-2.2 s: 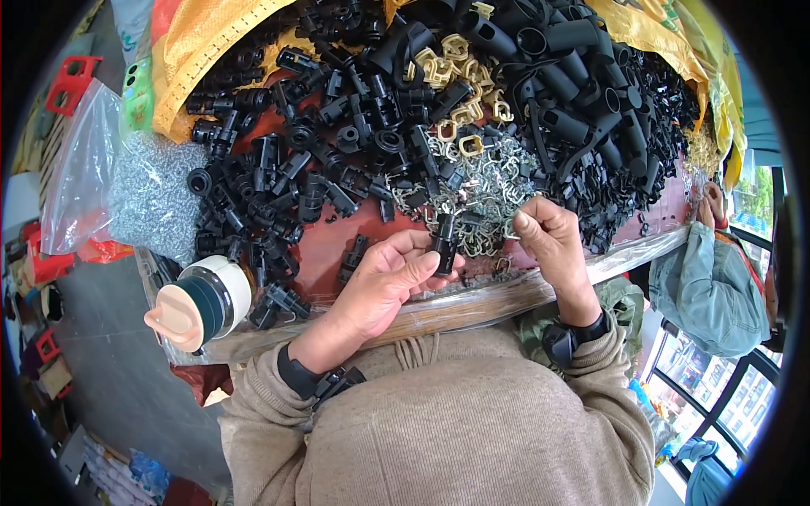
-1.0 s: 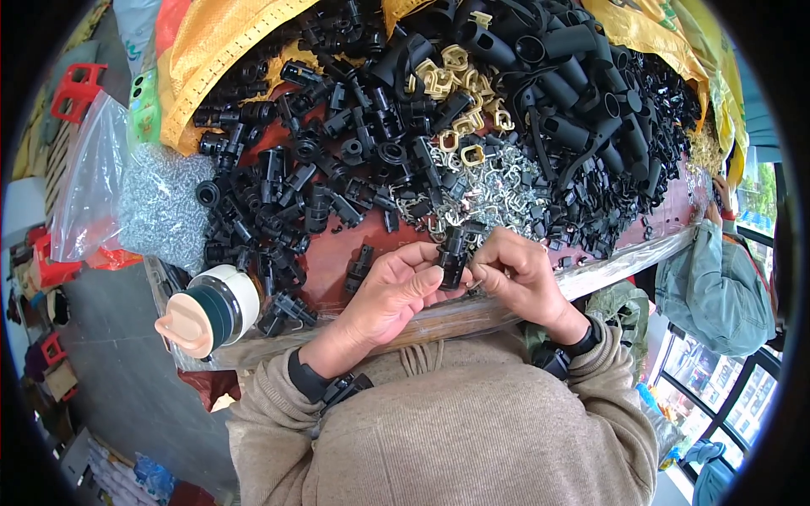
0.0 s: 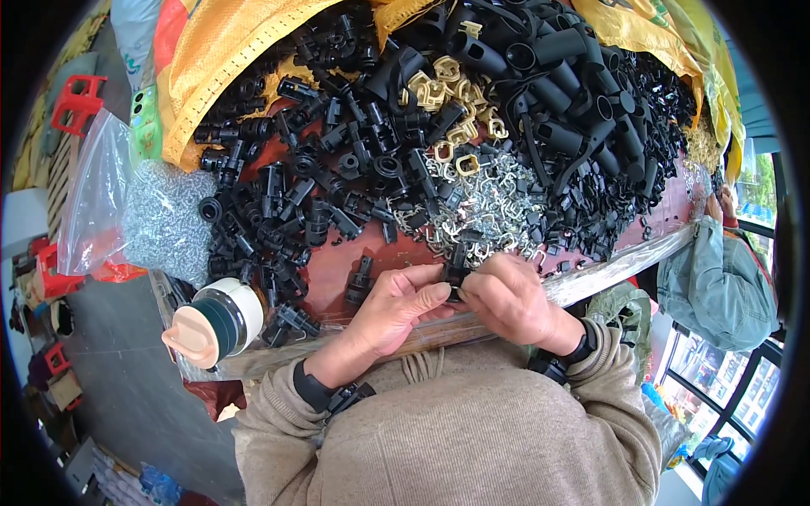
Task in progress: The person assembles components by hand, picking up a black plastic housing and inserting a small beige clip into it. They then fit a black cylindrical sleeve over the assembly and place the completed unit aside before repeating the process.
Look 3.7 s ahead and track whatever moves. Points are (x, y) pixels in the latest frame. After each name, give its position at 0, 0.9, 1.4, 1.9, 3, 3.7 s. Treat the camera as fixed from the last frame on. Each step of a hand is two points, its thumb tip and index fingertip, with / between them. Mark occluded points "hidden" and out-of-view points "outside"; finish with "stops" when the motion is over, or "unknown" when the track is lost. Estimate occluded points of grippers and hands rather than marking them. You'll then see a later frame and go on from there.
black plastic housing: (456, 269) (441, 259) (451, 271) (456, 297) (459, 278) (458, 268)
small beige clip: (467, 164) (469, 247) (467, 284) (471, 296) (452, 294) (455, 285)
left hand: (444, 286)/(459, 272) (432, 277)/(447, 254) (438, 287)/(454, 271) (449, 291)/(465, 287) (443, 293)/(455, 291) (447, 283)/(458, 274)
right hand: (466, 291)/(473, 287) (488, 251)/(478, 240) (478, 288)/(466, 274) (483, 310)/(476, 275) (560, 268)/(568, 259) (545, 270)/(546, 255)

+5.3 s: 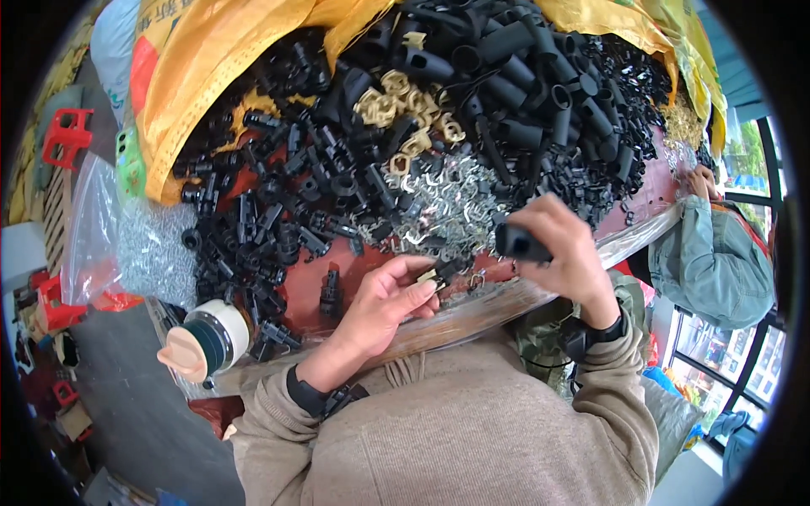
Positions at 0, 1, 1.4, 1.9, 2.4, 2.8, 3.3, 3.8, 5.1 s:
black plastic housing: (330, 291) (330, 291) (330, 291) (319, 291) (322, 299) (344, 292) (346, 299) (337, 291) (409, 277)
black cylindrical sleeve with lever: (521, 243) (467, 307) (513, 311) hidden hidden hidden hidden hidden hidden
left hand: (429, 283)/(434, 262) (446, 303)/(446, 272) (434, 321)/(425, 268) (330, 294)/(310, 263) (331, 309)/(321, 280) (344, 295)/(353, 259) (378, 301)/(369, 283) (364, 289)/(354, 280) (392, 276)/(411, 261)
right hand: (531, 256)/(521, 216) (472, 349)/(432, 286) (523, 357)/(489, 287) (614, 301)/(622, 291) (494, 273)/(491, 265) (492, 279)/(486, 265) (406, 295)/(404, 283) (391, 296)/(399, 283) (436, 293)/(436, 285)

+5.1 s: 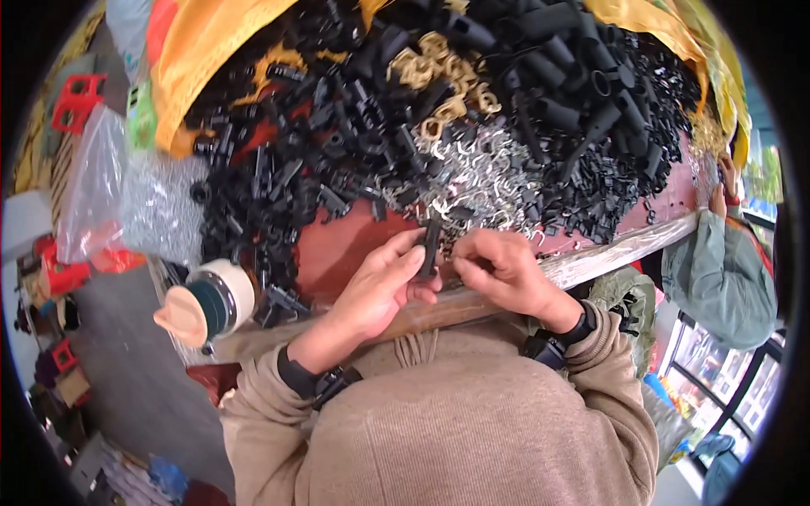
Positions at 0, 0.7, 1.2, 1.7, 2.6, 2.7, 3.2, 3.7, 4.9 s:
black plastic housing: (429, 249) (443, 267) (423, 256) (419, 249) (425, 246) (428, 245) (429, 246) (436, 255) (422, 254)
small beige clip: (430, 129) (430, 129) (430, 129) (430, 129) (430, 129) (430, 129) (430, 129) (430, 129) (448, 155)
small metal spring clip: hidden hidden hidden hidden (465, 248) (458, 245) (446, 257) (433, 268) hidden
left hand: (412, 247)/(432, 234) (441, 279)/(459, 270) (415, 269)/(427, 252) (409, 263)/(419, 247) (415, 260)/(422, 244) (416, 263)/(425, 245) (414, 267)/(425, 244) (416, 268)/(432, 250) (413, 270)/(427, 254)
right hand: (456, 268)/(457, 260) (456, 289)/(454, 284) (473, 244)/(474, 237) (471, 244)/(470, 235) (475, 235)/(471, 248) (470, 237)/(464, 254) (454, 252)/(454, 259) (448, 271)/(453, 264) (461, 165)/(466, 158)

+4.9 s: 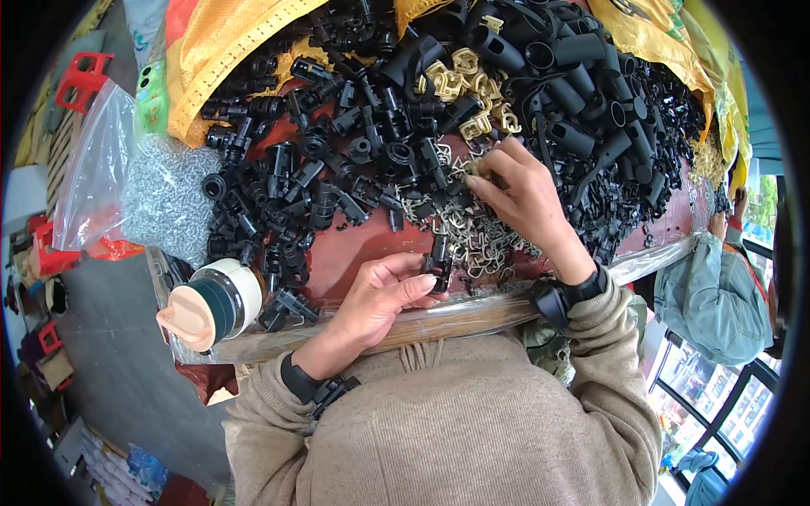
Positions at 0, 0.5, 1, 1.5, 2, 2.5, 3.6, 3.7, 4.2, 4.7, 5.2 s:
black plastic housing: (438, 263) (388, 257) (419, 259) (442, 256) (438, 260) (444, 255) (449, 278) (449, 276) (451, 267) (446, 275) (446, 281)
small beige clip: (472, 168) (468, 201) (463, 238) (456, 277) (443, 275) (449, 272) hidden hidden (449, 275) stops
black cylindrical sleeve with lever: (572, 139) (572, 139) (572, 139) (572, 139) (572, 139) (572, 139) (572, 139) (572, 139) (573, 148) (494, 282) (486, 285)
small black plastic button: hidden hidden hidden hidden (545, 223) (525, 244) hidden hidden hidden hidden hidden
left hand: (431, 279)/(442, 264) (385, 266)/(397, 246) (410, 263)/(419, 244) (434, 281)/(441, 262) (429, 270)/(441, 267) (436, 269)/(445, 257) (448, 280)/(460, 270) (449, 283)/(462, 274) (445, 275)/(453, 263) (455, 286)/(459, 265) (454, 285)/(460, 268)
right hand: (482, 179)/(488, 173) (484, 221)/(490, 191) (476, 266)/(481, 263) (457, 270)/(464, 269) (550, 228)/(555, 219) (519, 250)/(514, 237) (459, 287)/(460, 262) (460, 291)/(459, 268) (577, 167)/(590, 141) (502, 295)/(497, 259) (494, 297)/(487, 278)

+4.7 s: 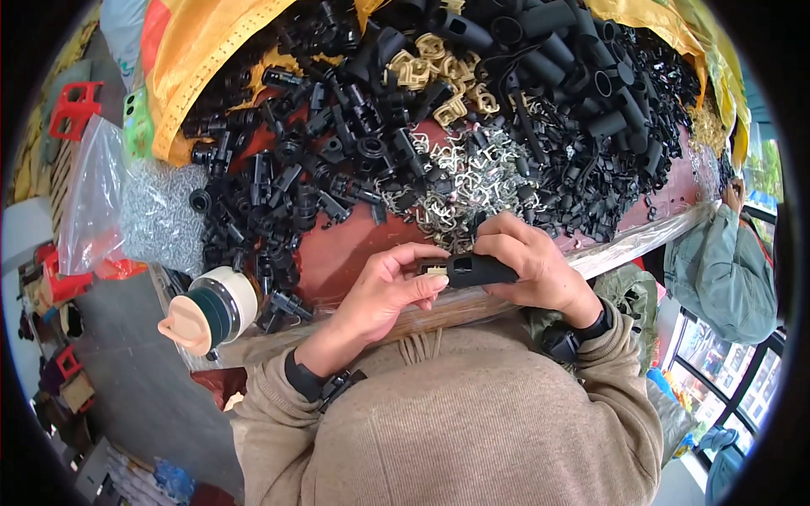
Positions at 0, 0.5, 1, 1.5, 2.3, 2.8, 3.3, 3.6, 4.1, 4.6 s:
black cylindrical sleeve with lever: (481, 269) (473, 274) (466, 273) (490, 310) (619, 317) (588, 331) (590, 347) (584, 340) (582, 338) (574, 322)
left hand: (440, 277)/(446, 255) (440, 276)/(447, 258) (445, 275)/(447, 252) (450, 299)/(434, 238) (355, 242)/(335, 196) (354, 236)/(335, 189) (346, 231)/(334, 192) (340, 226)/(335, 194) (342, 226)/(332, 198) (340, 227)/(329, 199)
right hand: (492, 282)/(481, 246) (485, 284)/(472, 266) (473, 287)/(460, 260) (490, 356)/(458, 286) (617, 323)/(633, 283) (570, 365)/(598, 291) (577, 382)/(599, 313) (563, 369)/(583, 313) (552, 352)/(566, 319) (544, 330)/(565, 316)

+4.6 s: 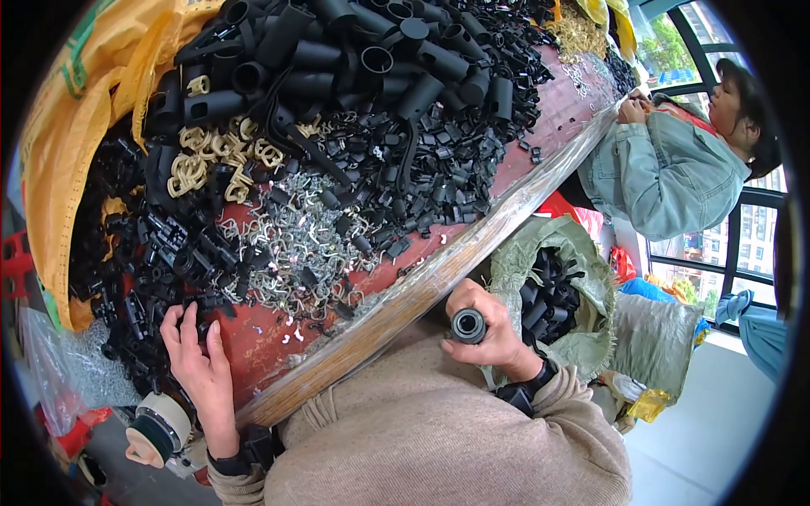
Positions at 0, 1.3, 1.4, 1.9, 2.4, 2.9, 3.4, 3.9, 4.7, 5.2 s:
black plastic housing: hidden hidden hidden hidden (232, 323) (229, 353) (257, 344) (307, 323) (318, 319) (290, 314)
black cylindrical sleeve with lever: (468, 325) (448, 354) (448, 355) (446, 359) (551, 321) hidden hidden hidden hidden hidden
left hand: (209, 327)/(191, 307) (208, 325)/(189, 303) (208, 325)/(189, 303) (205, 324)/(188, 303) (217, 334)/(209, 319) (230, 367)/(217, 318) (263, 355)/(270, 326) (289, 333)/(308, 299) (310, 339)/(325, 312) (279, 331)/(296, 310)
right hand: (442, 343)/(459, 321) (437, 379)/(440, 358) (437, 379)/(439, 358) (443, 383)/(438, 362) (543, 344)/(545, 323) (409, 303)/(403, 296) (375, 286)/(366, 279) (335, 336)/(325, 332) (336, 338)/(329, 329) (352, 263)/(351, 253)

